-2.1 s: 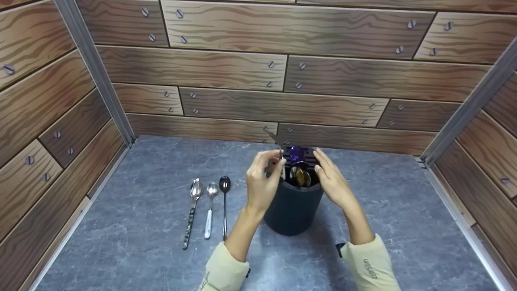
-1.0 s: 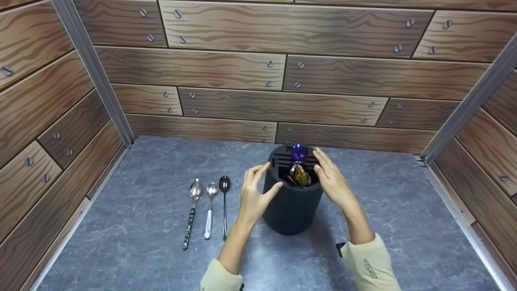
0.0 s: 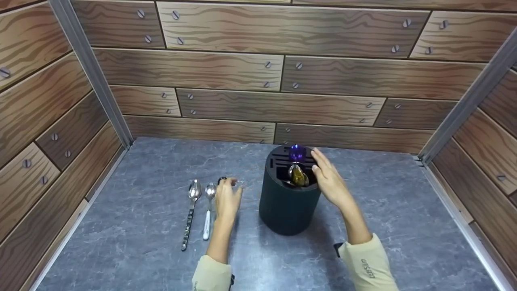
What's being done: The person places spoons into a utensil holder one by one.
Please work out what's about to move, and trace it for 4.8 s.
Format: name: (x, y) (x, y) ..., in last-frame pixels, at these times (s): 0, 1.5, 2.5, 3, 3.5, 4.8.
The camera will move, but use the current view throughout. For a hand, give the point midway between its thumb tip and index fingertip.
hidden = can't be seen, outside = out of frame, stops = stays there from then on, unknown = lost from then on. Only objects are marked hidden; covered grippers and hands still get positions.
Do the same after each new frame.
long black spoon: (222, 180) (222, 191) (225, 191) (229, 195) (234, 187) (246, 165)
left hand: (248, 187) (232, 201) (232, 201) (235, 199) (241, 189) (254, 168)

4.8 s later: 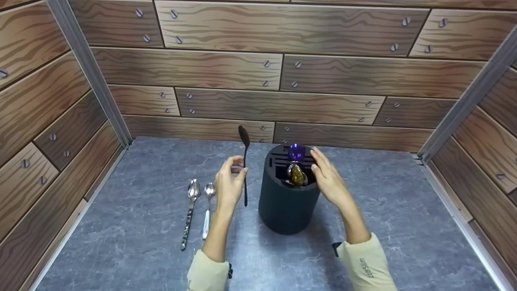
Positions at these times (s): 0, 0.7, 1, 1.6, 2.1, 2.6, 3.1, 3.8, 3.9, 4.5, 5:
long black spoon: (245, 164) (253, 147) (259, 144) (266, 146) (271, 145) (273, 149) (274, 153) (275, 165) stops
left hand: (253, 167) (263, 152) (267, 150) (275, 152) (280, 151) (282, 155) (282, 162) (282, 174) (280, 176) (258, 178) (240, 186)

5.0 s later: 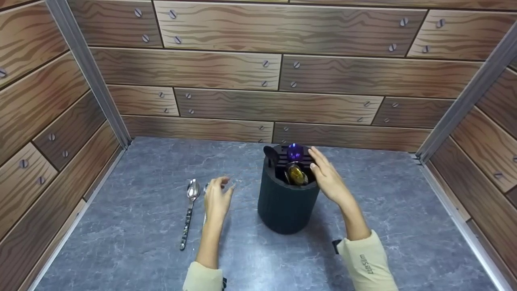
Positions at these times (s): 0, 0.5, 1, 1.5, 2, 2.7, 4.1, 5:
silver spoon with white handle: (207, 208) (207, 208) (208, 203) (208, 206) (209, 204) (218, 183) (231, 165) (240, 155)
left hand: (239, 186) (222, 202) (213, 212) (212, 213) (212, 212) (225, 202) (242, 181) (251, 172)

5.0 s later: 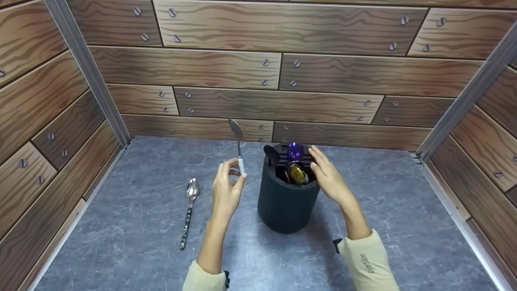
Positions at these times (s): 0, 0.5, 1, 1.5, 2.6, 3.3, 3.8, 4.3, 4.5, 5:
silver spoon with white handle: (240, 154) (251, 152) (261, 149) (271, 146) (284, 172) (278, 170) stops
left hand: (251, 171) (262, 169) (270, 165) (280, 161) (283, 176) (254, 180) (236, 182) (218, 194) (210, 200) (191, 213)

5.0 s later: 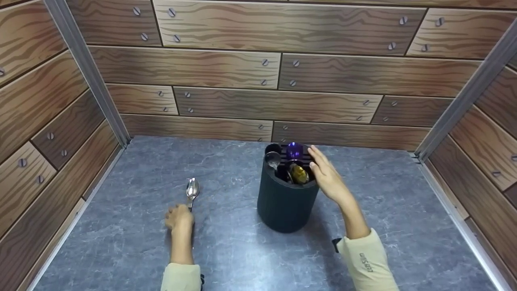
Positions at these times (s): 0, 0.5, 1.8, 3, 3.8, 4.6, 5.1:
silver spoon with dark patterned handle: (189, 209) (189, 208) (195, 202) (219, 168) (243, 154) (262, 148) (268, 151)
left hand: (190, 212) (194, 216) (200, 210) (229, 181) (252, 167) (272, 161) (279, 162)

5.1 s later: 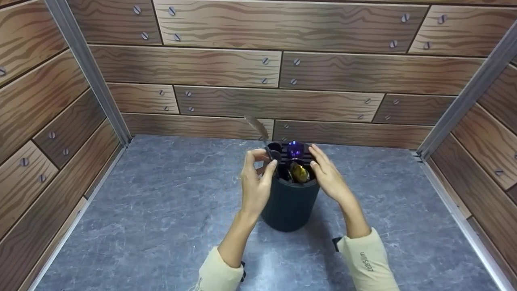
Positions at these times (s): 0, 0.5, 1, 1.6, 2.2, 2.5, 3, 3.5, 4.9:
silver spoon with dark patterned handle: (268, 150) (276, 157) (274, 162) (274, 170) (274, 172) (284, 173) hidden hidden hidden
left hand: (280, 161) (285, 167) (284, 170) (283, 175) (280, 179) (272, 183) (242, 171) (225, 166) (226, 173)

